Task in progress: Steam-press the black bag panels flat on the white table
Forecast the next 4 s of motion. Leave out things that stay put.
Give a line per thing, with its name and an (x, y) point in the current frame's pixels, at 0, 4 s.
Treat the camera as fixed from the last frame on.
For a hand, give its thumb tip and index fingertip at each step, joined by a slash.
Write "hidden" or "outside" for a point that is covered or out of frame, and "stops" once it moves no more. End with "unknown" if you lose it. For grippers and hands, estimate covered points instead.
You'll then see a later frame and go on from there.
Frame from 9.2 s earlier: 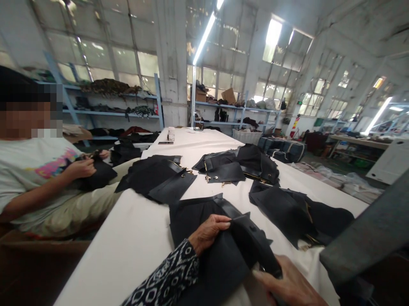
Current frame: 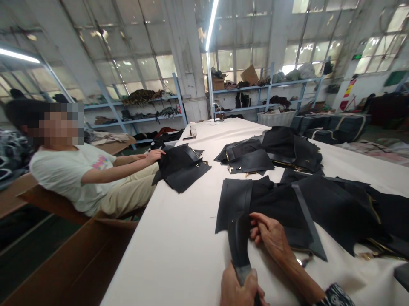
black curved hose nozzle: (240, 247) (204, 267)
black bag panel with gold clasps: (268, 212) (260, 232)
right hand: (257, 220)/(249, 217) (245, 192)/(237, 200)

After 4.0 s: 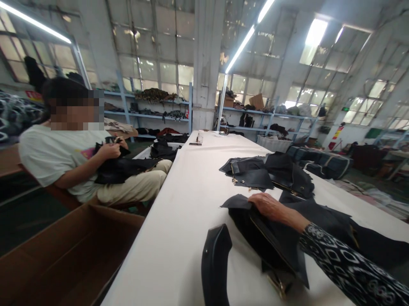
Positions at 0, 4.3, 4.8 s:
black bag panel with gold clasps: (267, 238) (256, 265) (279, 204)
right hand: (257, 203)/(249, 208) (262, 221)/(268, 227) (263, 236)/(253, 232)

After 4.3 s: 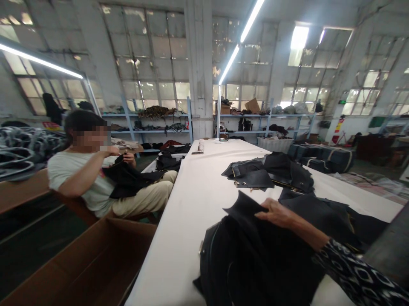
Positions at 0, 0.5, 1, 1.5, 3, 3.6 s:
black curved hose nozzle: (208, 259) (208, 259) hidden hidden (254, 267) (246, 259)
black bag panel with gold clasps: (259, 255) (275, 198) (270, 227) stops
right hand: (257, 213)/(262, 218) (260, 226)/(252, 224) (264, 231)/(266, 222) (262, 228)/(263, 225) (265, 231)/(268, 235) (264, 231)/(267, 236)

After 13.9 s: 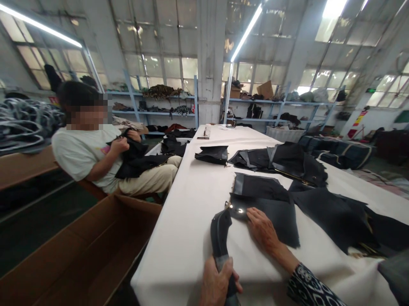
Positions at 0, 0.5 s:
black curved hose nozzle: (220, 238) (243, 230)
left hand: (231, 254)/(230, 264) (253, 246)/(251, 250)
right hand: (251, 220)/(246, 213) (263, 225)/(261, 210)

